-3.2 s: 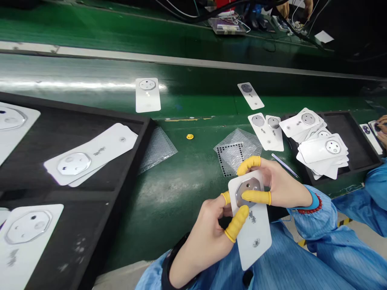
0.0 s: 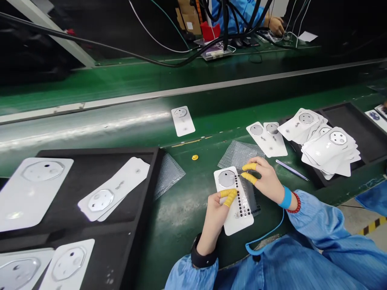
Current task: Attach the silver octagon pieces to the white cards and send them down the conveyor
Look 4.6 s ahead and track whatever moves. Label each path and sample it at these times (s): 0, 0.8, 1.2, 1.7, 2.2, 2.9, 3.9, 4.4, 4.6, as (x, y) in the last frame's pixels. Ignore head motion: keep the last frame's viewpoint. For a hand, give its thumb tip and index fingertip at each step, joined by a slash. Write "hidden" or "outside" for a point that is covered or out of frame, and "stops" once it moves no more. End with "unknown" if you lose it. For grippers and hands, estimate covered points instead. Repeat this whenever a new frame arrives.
white card with silver octagon: (233, 200) (233, 200) (207, 205) (244, 216) (239, 215) (239, 220) stops
clear sheet of black dot stickers: (247, 196) (245, 196) (249, 191) (249, 185) (250, 177) (250, 177) (240, 197) (243, 192) (242, 191)
left hand: (241, 192)/(240, 194) (235, 196)/(239, 193) (218, 200)/(187, 186) (248, 214)/(228, 187) (245, 215)/(222, 187) (240, 204)/(233, 196) (241, 196)/(243, 204) (236, 200)/(236, 206) (232, 202)/(232, 205)
right hand: (243, 177)/(241, 175) (240, 197)/(237, 201) (249, 185)/(247, 187) (246, 198)/(240, 199) (255, 207)/(239, 201) (247, 199)/(243, 184) (267, 191)/(246, 194) (238, 204)/(239, 209) (234, 207)/(239, 209)

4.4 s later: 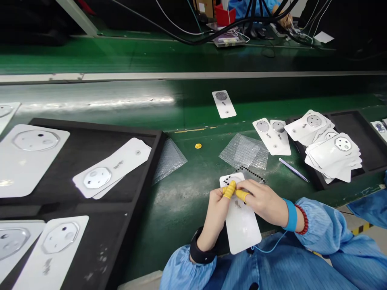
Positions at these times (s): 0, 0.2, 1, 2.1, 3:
white card with silver octagon: (240, 213) (240, 213) (240, 213) (245, 221) (250, 232)
clear sheet of black dot stickers: (245, 185) (245, 184) (235, 185) (224, 178) (224, 178)
left hand: (236, 193)/(236, 199) (233, 194)/(232, 198) (218, 183)/(224, 188) (246, 211)/(243, 204) (258, 220)/(245, 191)
right hand: (239, 197)/(238, 201) (235, 199)/(238, 202) (254, 172)/(256, 170) (244, 197)/(237, 201) (252, 211)/(237, 205)

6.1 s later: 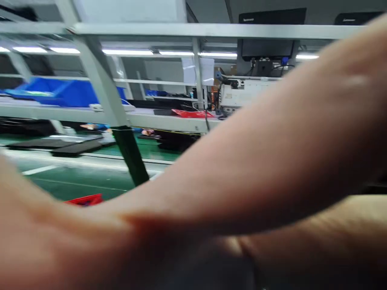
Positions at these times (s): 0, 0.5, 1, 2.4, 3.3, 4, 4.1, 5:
white card with silver octagon: hidden (232, 257) (274, 287) (274, 287) (274, 287) (274, 287) (242, 262) (275, 259)
clear sheet of black dot stickers: hidden (263, 269) (288, 275) (284, 281) outside (280, 283) (281, 280) (273, 235)

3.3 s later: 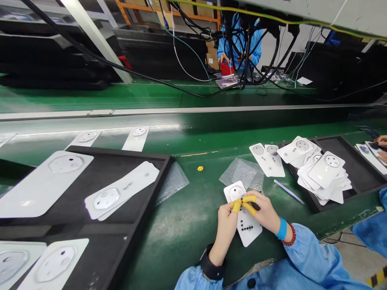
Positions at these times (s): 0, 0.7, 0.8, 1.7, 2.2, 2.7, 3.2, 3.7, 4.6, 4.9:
white card with silver octagon: (243, 213) (243, 213) (210, 210) (243, 220) (248, 231) (249, 234) (248, 233) (243, 232) (252, 219) (252, 219)
clear sheet of black dot stickers: (250, 213) (247, 211) (248, 209) (242, 195) (242, 195) (242, 195) (242, 195) (242, 195) (258, 207) (249, 196)
left hand: (241, 201)/(240, 210) (233, 198)/(233, 209) (217, 204)/(216, 201) (243, 226)/(214, 196) (244, 236)/(217, 201) (247, 232)/(222, 199) (252, 228)/(232, 193) (246, 217)/(230, 209) (250, 209)/(249, 214) (239, 207)/(238, 207)
right hand: (244, 204)/(243, 203) (248, 206)/(243, 207) (251, 202)/(248, 205) (247, 213)/(255, 205) (253, 221)/(263, 212) (250, 217)/(261, 205) (250, 219)/(259, 202) (244, 213)/(243, 207) (263, 196)/(256, 192) (240, 210)/(236, 215)

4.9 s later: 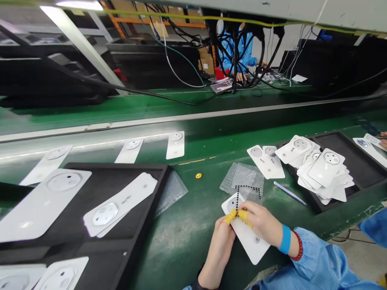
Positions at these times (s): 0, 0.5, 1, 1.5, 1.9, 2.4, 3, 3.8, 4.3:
white card with silver octagon: (246, 228) (246, 228) (246, 228) (246, 228) (205, 241) (243, 236) (250, 247) (251, 258) (255, 260)
clear sheet of black dot stickers: (249, 202) (252, 191) (250, 198) (247, 199) (243, 201) (244, 196) stops
left hand: (239, 214)/(238, 214) (256, 189)/(261, 183) unknown

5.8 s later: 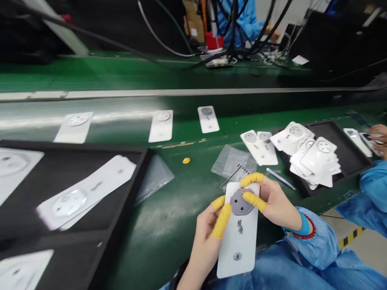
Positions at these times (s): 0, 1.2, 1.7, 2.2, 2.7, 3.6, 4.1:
white card with silver octagon: (239, 229) (316, 154) stops
white card with silver octagon: (208, 119) (213, 116) (228, 205) (228, 205) (228, 205) (230, 218) (235, 223)
clear sheet of black dot stickers: (238, 176) (241, 184) (241, 215) (235, 206) (227, 203) (214, 200) (214, 200)
left hand: (227, 205)/(233, 203) (217, 114)/(213, 111) (229, 204)/(228, 209) (221, 207)/(221, 210) (217, 198)/(219, 207) (230, 235)/(226, 224) (231, 241)/(222, 225)
right hand: (245, 190)/(244, 183) (253, 177)/(246, 172) (238, 196)/(234, 184) (233, 202)/(223, 205) (232, 202)/(227, 204) (239, 206)/(235, 208) (239, 215)/(251, 193)

